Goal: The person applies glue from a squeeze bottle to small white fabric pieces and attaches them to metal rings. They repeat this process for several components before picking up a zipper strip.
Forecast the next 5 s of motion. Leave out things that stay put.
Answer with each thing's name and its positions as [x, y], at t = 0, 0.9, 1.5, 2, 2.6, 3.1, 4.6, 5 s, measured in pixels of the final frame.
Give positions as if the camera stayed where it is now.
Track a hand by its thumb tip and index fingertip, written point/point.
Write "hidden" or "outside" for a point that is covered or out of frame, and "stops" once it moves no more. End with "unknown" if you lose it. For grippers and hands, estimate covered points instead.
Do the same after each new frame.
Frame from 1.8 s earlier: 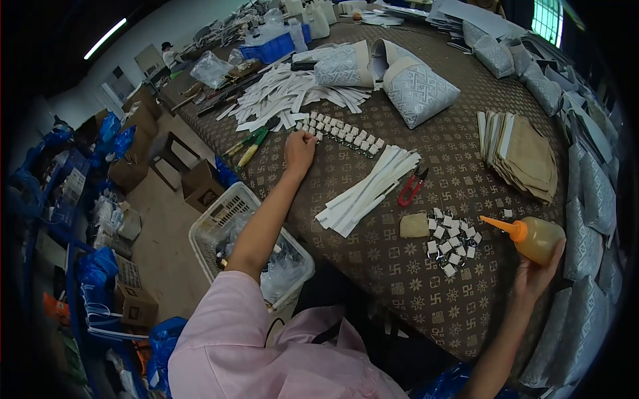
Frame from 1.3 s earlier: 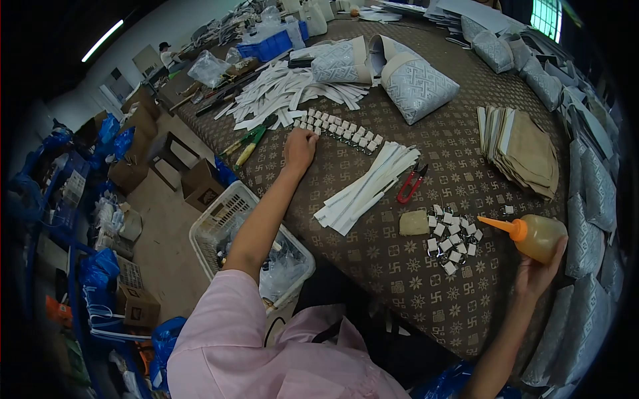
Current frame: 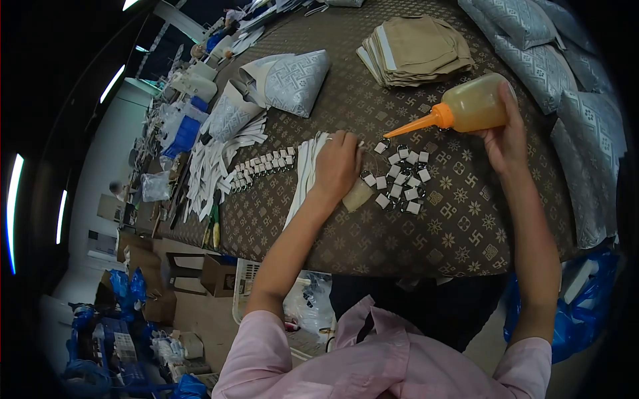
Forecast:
glue squeeze bottle with orange nozzle: [471, 106] [469, 107] [472, 113] [451, 132] [447, 139] [468, 113] stops
white fabric tab with metal ring: hidden [373, 154] [367, 166] [369, 180] [369, 179] [369, 154] stops
left hand: [364, 151]/[355, 146] [369, 154]/[361, 153] [362, 165]/[360, 163] [363, 177]/[361, 179] [363, 177]/[362, 177] [365, 157]/[362, 156] [369, 164]/[356, 159] [368, 165]/[355, 159]
right hand: [501, 85]/[481, 84] [502, 84]/[481, 83] [500, 88]/[489, 71] [470, 114]/[475, 76] [465, 118]/[469, 78] [494, 89]/[480, 86] [500, 88]/[484, 82] [500, 88]/[487, 82]

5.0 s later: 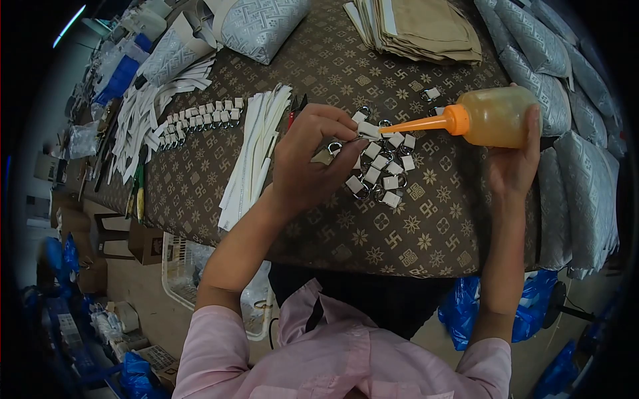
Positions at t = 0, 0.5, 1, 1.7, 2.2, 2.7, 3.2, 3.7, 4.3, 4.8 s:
glue squeeze bottle with orange nozzle: [489, 118] [489, 119] [492, 118] [491, 118] [491, 119] [488, 119] [498, 116] [507, 109] stops
white fabric tab with metal ring: [368, 131] [369, 131] [369, 131] [368, 129] [364, 125] [364, 125] [358, 118] [177, 160] [176, 195] [151, 179]
left hand: [360, 144]/[349, 134] [361, 145]/[351, 136] [359, 144]/[349, 136] [359, 143]/[347, 135] [356, 139]/[343, 131] [356, 139]/[344, 131] [350, 132]/[337, 125] [177, 170]/[160, 176] [178, 197]/[156, 219] [148, 193]/[148, 192]

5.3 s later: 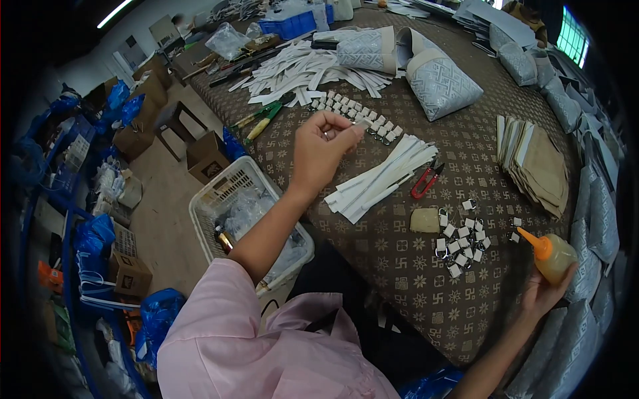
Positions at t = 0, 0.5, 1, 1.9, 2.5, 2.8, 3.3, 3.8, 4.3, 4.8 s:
white fabric tab with metal ring: [359, 127] [328, 130] [332, 119] [340, 117] hidden hidden hidden hidden hidden hidden
left hand: [357, 128]/[349, 128] [322, 130]/[320, 131] [334, 122]/[330, 122] [340, 122]/[335, 121] [371, 160]/[369, 154] [424, 173]/[421, 168] [340, 134]/[340, 123] [343, 135]/[342, 124] [474, 202]/[483, 195] [468, 203]/[463, 193]

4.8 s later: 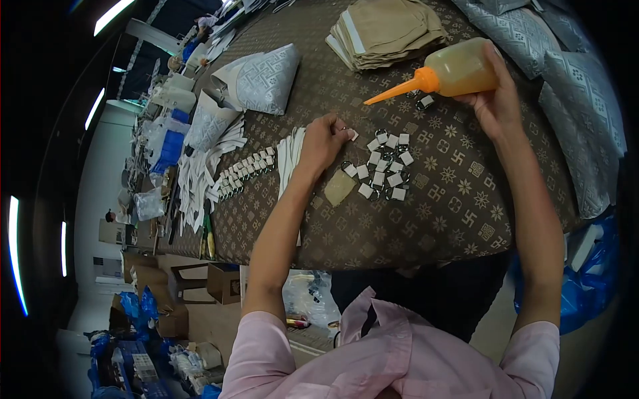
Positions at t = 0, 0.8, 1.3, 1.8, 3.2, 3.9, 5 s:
glue squeeze bottle with orange nozzle: [457, 69] [454, 82] [453, 79] [447, 90] [428, 105] [450, 84] [451, 83]
white fabric tab with metal ring: [351, 134] [358, 131] [351, 142] [358, 148] [359, 150] [349, 127] [348, 129]
left hand: [352, 135]/[341, 135] [352, 133]/[351, 122] [344, 143]/[340, 141] [344, 148]/[342, 151] [343, 151]/[345, 153] [343, 137]/[332, 135] [342, 140]/[328, 137]
right hand: [488, 48]/[467, 48] [472, 52]/[457, 48] [472, 51]/[458, 47] [461, 67]/[460, 37] [439, 86]/[447, 44] [474, 54]/[456, 53] [475, 52]/[457, 54]

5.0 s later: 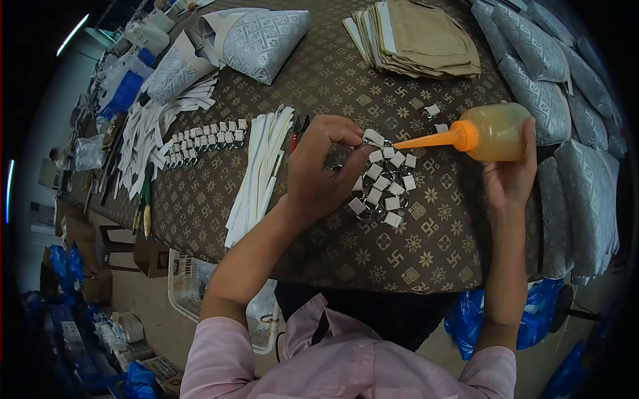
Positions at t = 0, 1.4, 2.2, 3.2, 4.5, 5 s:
glue squeeze bottle with orange nozzle: [491, 133] hidden [504, 126] [497, 126] stops
white fabric tab with metal ring: [373, 138] [370, 143] [191, 124] [196, 160] hidden hidden
white fabric tab with metal ring: [339, 179] [339, 179] [339, 179] [339, 179] [352, 171] [345, 148]
left hand: [365, 149]/[355, 142] [364, 155]/[350, 147] [196, 125]/[192, 130] [198, 166]/[196, 166] [355, 174]/[352, 159] [346, 158]/[347, 146]

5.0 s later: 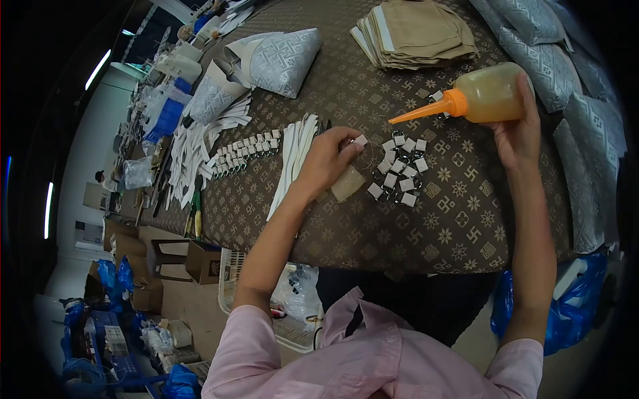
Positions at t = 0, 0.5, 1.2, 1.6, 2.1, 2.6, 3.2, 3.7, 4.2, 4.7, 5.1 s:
glue squeeze bottle with orange nozzle: [485, 95] [484, 100] [469, 115] [465, 118] [482, 103] [485, 101] [484, 104] [492, 99] [487, 98] stops
white fabric tab with metal ring: [359, 142] [368, 140] [374, 158] [371, 158] [371, 133] [379, 134] [368, 124] [248, 167] stops
left hand: [359, 149]/[360, 139] [361, 137]/[358, 136] [359, 150]/[364, 146] [360, 150]/[365, 144] [361, 142]/[359, 132] [360, 140]/[356, 137] [351, 133]/[345, 127] [244, 173]/[242, 174] [245, 171]/[243, 173] [248, 171]/[247, 172] [248, 173]/[244, 177]
right hand: [519, 76]/[498, 72] [516, 77]/[495, 71] [496, 96]/[496, 64] [491, 96]/[493, 65] [513, 80]/[497, 67] [515, 79]/[500, 72] [517, 81]/[499, 67] [524, 80]/[503, 68] [519, 78]/[498, 69] stops

